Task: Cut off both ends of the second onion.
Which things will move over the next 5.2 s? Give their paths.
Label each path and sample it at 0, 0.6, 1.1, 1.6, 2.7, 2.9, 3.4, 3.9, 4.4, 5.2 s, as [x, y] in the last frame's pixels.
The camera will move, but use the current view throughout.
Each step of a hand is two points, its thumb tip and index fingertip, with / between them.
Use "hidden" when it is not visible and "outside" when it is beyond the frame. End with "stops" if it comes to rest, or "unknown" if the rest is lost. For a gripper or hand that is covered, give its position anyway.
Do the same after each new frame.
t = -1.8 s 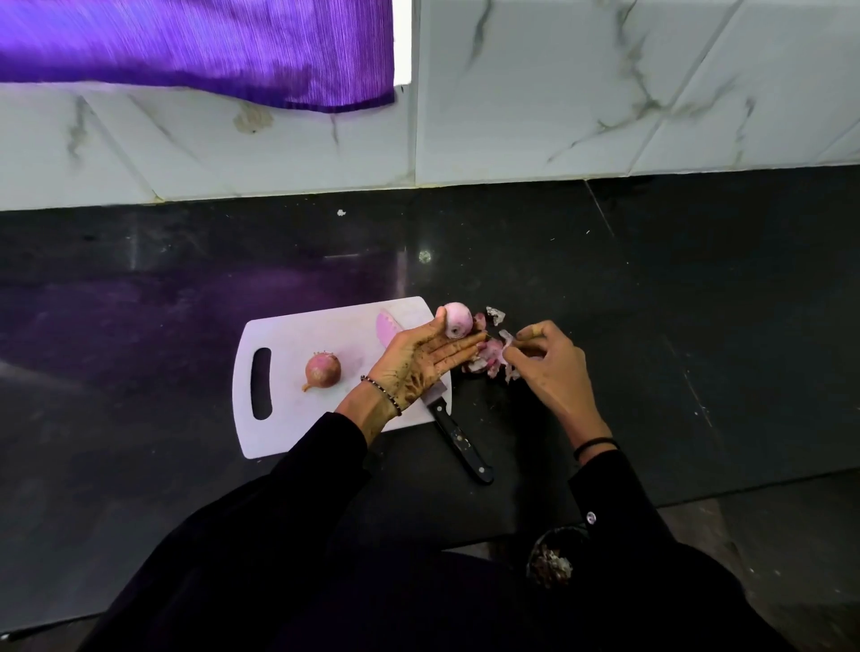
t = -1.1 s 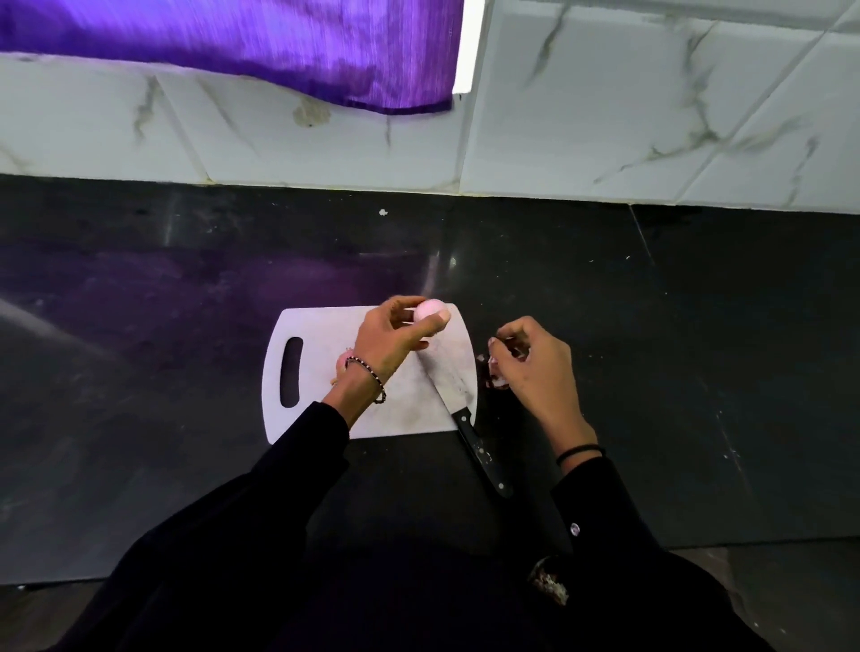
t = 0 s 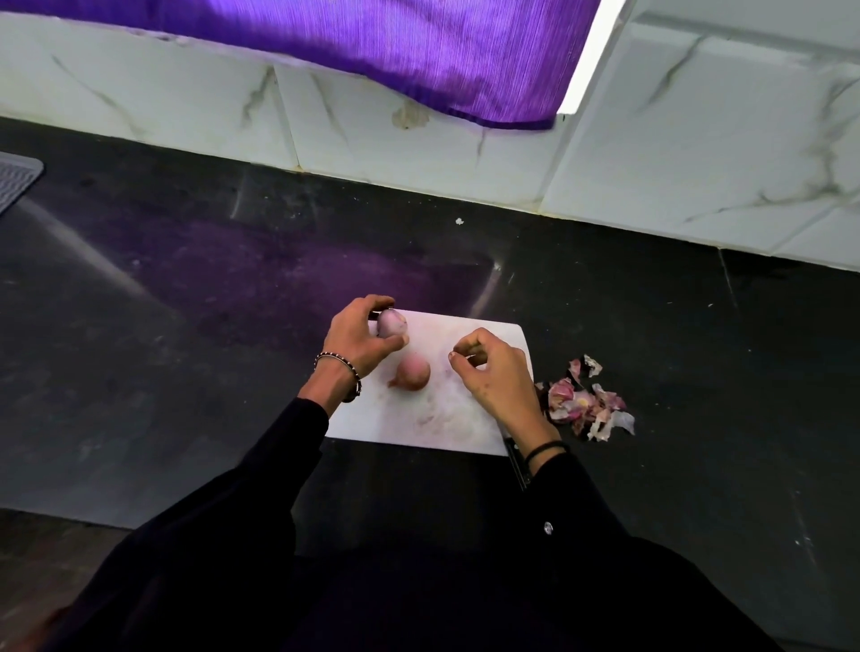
reddish onion: [413, 372] [413, 372] [418, 373] [445, 384] [475, 391] [477, 389] stops
black-handled kitchen knife: [511, 444] [511, 444] [511, 444] [515, 434] [517, 418] [518, 418] [510, 416] [506, 400] [509, 391] [510, 422]
left hand: [404, 339]/[392, 304] [432, 322]/[429, 306] [430, 398]/[423, 353] [457, 410]/[447, 368] [492, 422]/[475, 375] [490, 417]/[476, 371] [486, 412]/[475, 388] [485, 400]/[475, 385] [487, 393]/[479, 380] [480, 396]/[474, 384]
right hand: [454, 352]/[459, 351] [475, 361]/[478, 358] [494, 402]/[505, 393] [495, 446]/[527, 428] [513, 413]/[517, 421] [515, 417]/[512, 426] [508, 418]/[508, 437] [497, 408]/[501, 420] [501, 395]/[503, 408] [502, 428]/[503, 438]

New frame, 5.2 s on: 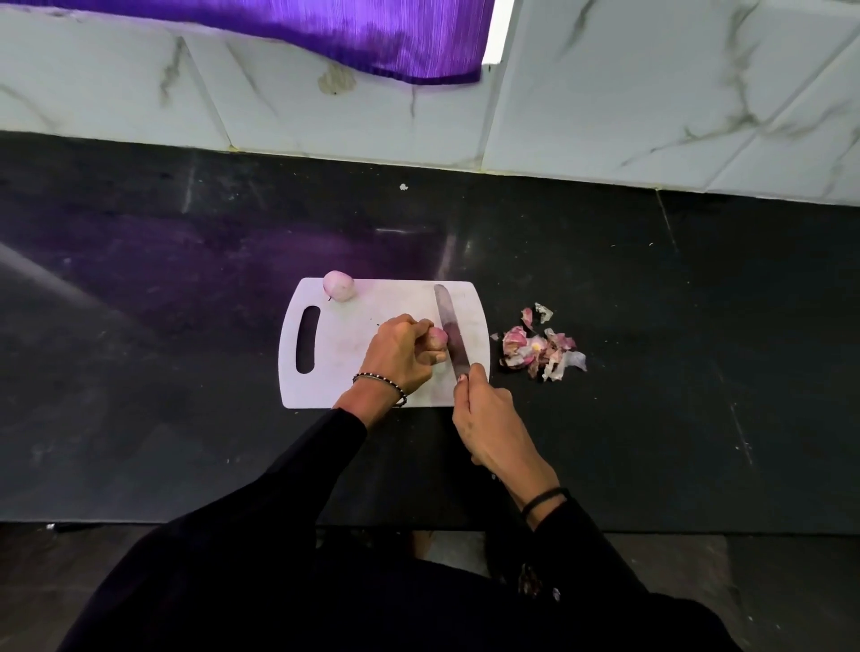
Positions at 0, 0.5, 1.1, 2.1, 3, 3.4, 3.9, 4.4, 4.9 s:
reddish onion: [433, 339] [433, 339] [429, 343] [429, 367] [436, 349] stops
black-handled kitchen knife: [461, 367] [450, 349] [460, 363] [489, 336] [561, 333] [501, 346] [478, 357] [464, 358] [459, 344]
round onion end slice: hidden hidden hidden [453, 358] [518, 352] [527, 351] stops
left hand: [436, 351]/[430, 341] [435, 350]/[427, 342] [436, 360]/[429, 329] [439, 387]/[437, 346] [444, 365]/[441, 330] [443, 364]/[443, 326] [442, 362]/[437, 324] [440, 362]/[437, 327] [437, 359]/[437, 331]
right hand: [456, 375]/[460, 386] [439, 370]/[451, 368] [459, 369]/[459, 385] [455, 352]/[471, 346] [520, 332]/[540, 343] [496, 351]/[494, 372] [475, 364]/[473, 388] [465, 366]/[463, 387] [456, 356]/[460, 372]

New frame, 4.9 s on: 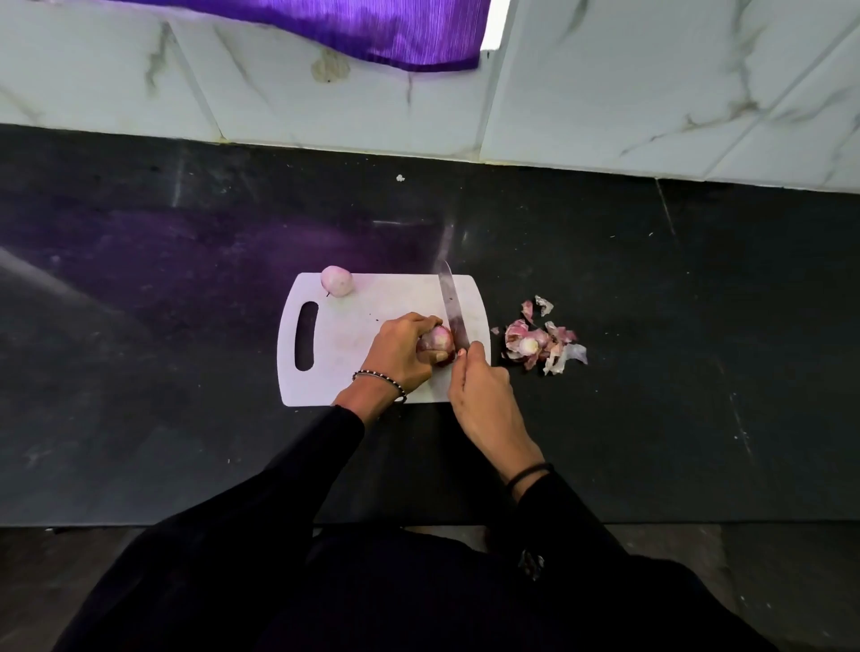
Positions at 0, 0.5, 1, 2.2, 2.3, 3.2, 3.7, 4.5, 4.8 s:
reddish onion: [438, 341] [440, 340] [438, 343] [438, 345] [438, 345] [425, 344] [418, 348] [405, 338] [392, 331]
black-handled kitchen knife: [461, 340] [462, 340] [462, 344] [459, 344] [459, 345] [449, 370] [455, 372] [468, 332] [455, 344]
onion tip with dry stem: hidden hidden hidden hidden hidden [452, 346] [450, 342] [451, 304] [451, 304]
left hand: [438, 355]/[437, 326] [430, 350]/[440, 324] [424, 355]/[438, 329] [427, 356]/[440, 325] [426, 356]/[441, 327] [441, 360]/[430, 322] [426, 371]/[420, 334] [427, 359]/[399, 324] [416, 344]/[388, 319]
right hand: [458, 352]/[462, 368] [456, 347]/[463, 363] [460, 349]/[461, 368] [455, 351]/[457, 369] [456, 352]/[457, 371] [453, 399]/[455, 397] [459, 392]/[463, 395] [466, 347]/[483, 349] [451, 357]/[473, 348]

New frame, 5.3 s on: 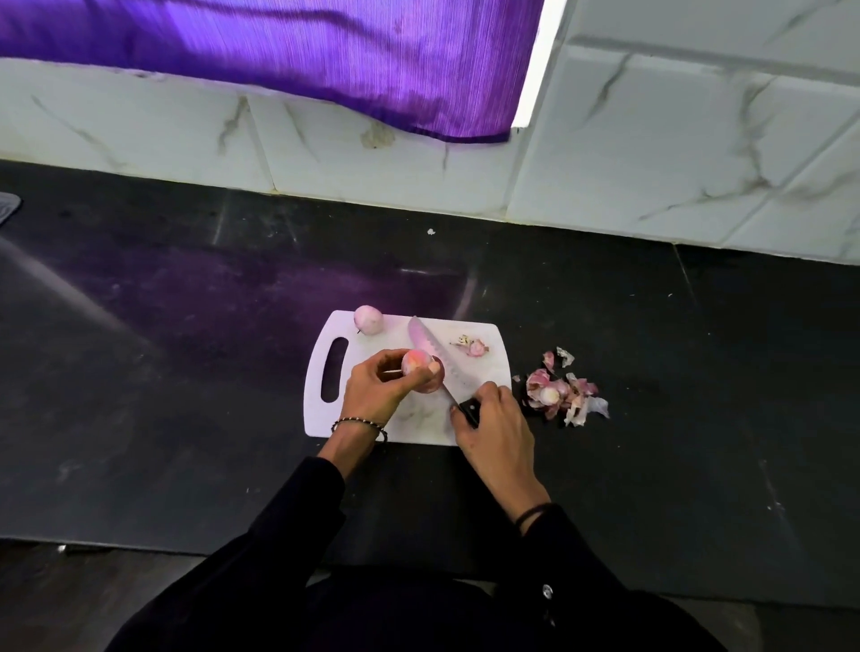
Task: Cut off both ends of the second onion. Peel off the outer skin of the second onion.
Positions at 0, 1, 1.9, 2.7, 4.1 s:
reddish onion: [421, 368] [508, 357] [559, 360] [586, 374] [552, 385]
left hand: [434, 369]/[418, 358] [520, 363]/[510, 354] [551, 338]/[565, 366] [582, 392]/[583, 380] [563, 382]/[557, 390]
right hand: [454, 406]/[476, 400] [556, 364]/[559, 359] [596, 376]/[604, 351] [595, 373]/[600, 358] [560, 383]/[566, 377]

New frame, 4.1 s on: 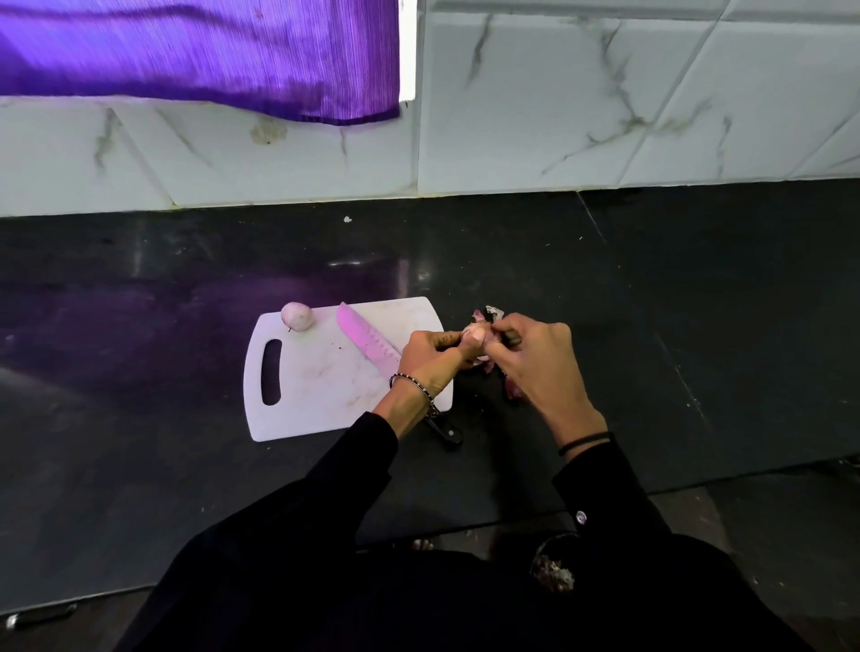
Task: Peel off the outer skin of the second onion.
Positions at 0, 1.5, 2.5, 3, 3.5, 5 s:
right hand: [484, 334]/[490, 328] [490, 336]/[490, 323] [488, 329]/[506, 336] [491, 319]/[488, 320] [500, 323]/[493, 327] [516, 328]/[511, 327]

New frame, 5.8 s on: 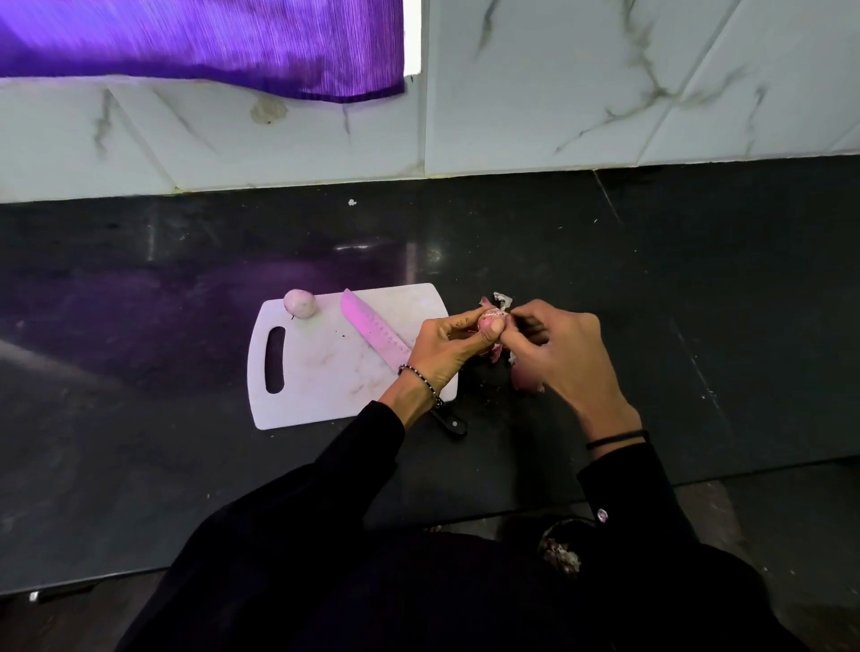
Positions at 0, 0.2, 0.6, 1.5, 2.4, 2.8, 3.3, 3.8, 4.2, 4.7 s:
left hand: [497, 328]/[499, 312] [497, 327]/[500, 315] [496, 331]/[503, 322] [495, 314]/[501, 309] [485, 307]/[496, 324] [490, 306]/[497, 327] [487, 293]/[494, 318] [500, 297]/[490, 331] [500, 304]/[486, 340] [502, 306]/[485, 341]
right hand: [502, 325]/[509, 317] [502, 324]/[509, 321] [489, 329]/[504, 332] [492, 320]/[505, 316] [501, 323]/[503, 316] [489, 329]/[500, 312] [497, 328]/[498, 301] [486, 345]/[496, 319] [482, 350]/[498, 331] [485, 350]/[499, 330]

